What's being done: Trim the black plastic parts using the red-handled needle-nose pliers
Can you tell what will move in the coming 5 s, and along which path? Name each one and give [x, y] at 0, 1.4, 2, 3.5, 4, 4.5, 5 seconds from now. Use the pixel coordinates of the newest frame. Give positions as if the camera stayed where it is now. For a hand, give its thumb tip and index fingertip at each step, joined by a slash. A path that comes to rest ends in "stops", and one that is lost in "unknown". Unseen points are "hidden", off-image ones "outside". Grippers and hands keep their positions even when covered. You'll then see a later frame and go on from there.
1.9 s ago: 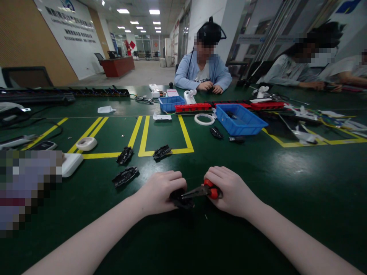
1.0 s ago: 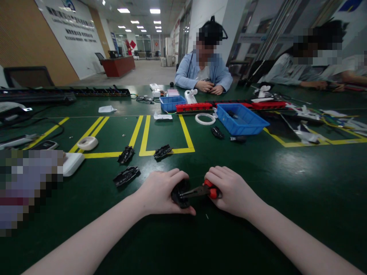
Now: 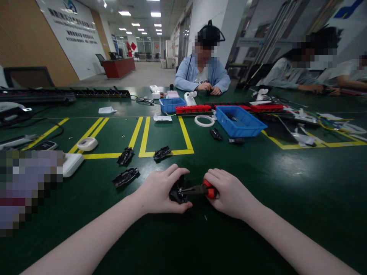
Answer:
black plastic part: [179, 191] [178, 188] [178, 184] [178, 183] [178, 184] [177, 186] [177, 180]
left hand: [190, 203]/[190, 173] [192, 207]/[190, 174] [191, 201]/[189, 166] [191, 199]/[188, 165] [192, 200]/[189, 167] [191, 200]/[189, 171] [190, 195]/[189, 163]

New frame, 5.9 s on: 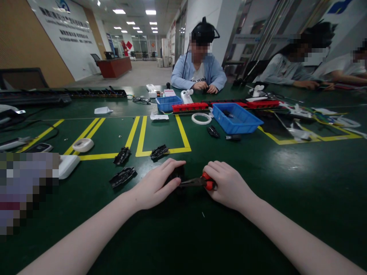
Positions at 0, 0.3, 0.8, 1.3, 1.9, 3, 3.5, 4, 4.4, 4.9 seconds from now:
black plastic part: [176, 177] [176, 177] [177, 177] [176, 180] [172, 180] [173, 184] stops
left hand: [180, 178]/[187, 163] [180, 176]/[187, 163] [178, 179]/[188, 162] [185, 193]/[186, 160] [184, 190]/[176, 169] [184, 189]/[178, 182] [184, 189]/[183, 176] [185, 190]/[185, 182] [185, 191]/[183, 185] [185, 189]/[184, 180]

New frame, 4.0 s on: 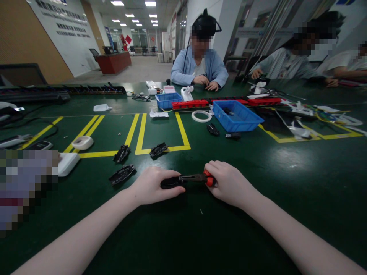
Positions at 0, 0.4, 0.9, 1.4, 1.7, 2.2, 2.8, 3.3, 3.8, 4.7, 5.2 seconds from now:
red-handled needle-nose pliers: [204, 178] [205, 178] [205, 177] [205, 177] [205, 177] [205, 177] [207, 168] [208, 166] [206, 165] [200, 165] [199, 165]
black plastic part: [171, 183] [171, 183] [172, 182] [172, 182] [172, 182] [173, 183] [173, 181] [171, 178] [168, 173] [165, 166] [166, 167]
left hand: [184, 188]/[184, 180] [184, 189]/[182, 183] [184, 187]/[183, 178] [184, 187]/[177, 184] [184, 187]/[178, 184] [185, 190]/[186, 179] [184, 188]/[178, 175] [183, 186]/[182, 177] [180, 179]/[182, 170] [176, 167]/[175, 158] [177, 168]/[176, 158]
right hand: [210, 182]/[207, 178] [211, 182]/[208, 178] [210, 182]/[208, 178] [211, 182]/[207, 178] [211, 182]/[207, 177] [211, 182]/[207, 178] [203, 171]/[207, 166] [205, 173]/[209, 156] [210, 174]/[213, 162] [204, 173]/[205, 157] [204, 174]/[205, 158]

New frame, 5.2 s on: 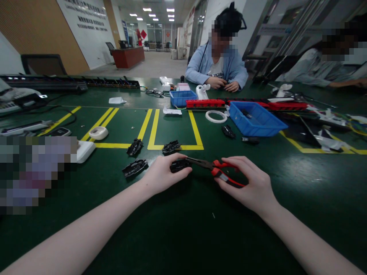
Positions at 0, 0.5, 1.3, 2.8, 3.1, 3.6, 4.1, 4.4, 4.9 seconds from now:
red-handled needle-nose pliers: [214, 168] [214, 169] [214, 169] [213, 172] [214, 172] [212, 176] [212, 176] [214, 176] [215, 173]
left hand: [191, 168]/[190, 158] [190, 169]/[190, 155] [191, 170]/[194, 158] [188, 167]/[194, 162] [187, 164]/[188, 165] [188, 164]/[186, 170] [189, 166]/[185, 173] [189, 166]/[185, 172] [190, 172]/[191, 173]
right hand: [219, 177]/[222, 161] [219, 179]/[220, 162] [218, 179]/[219, 165] [219, 181]/[218, 167] [219, 182]/[218, 167] [218, 185]/[217, 170] [219, 184]/[219, 168] stops

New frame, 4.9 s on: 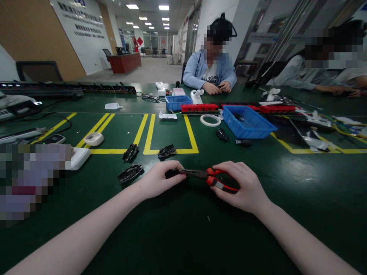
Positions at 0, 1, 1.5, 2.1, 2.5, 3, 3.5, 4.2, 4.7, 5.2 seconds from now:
left hand: [185, 176]/[185, 177] [185, 178]/[186, 168] [185, 177]/[193, 165] [184, 177]/[194, 162] [184, 170]/[189, 166] [182, 172]/[182, 172] [183, 171]/[183, 173] [183, 174]/[184, 171] [185, 181]/[186, 169] [184, 179]/[186, 169]

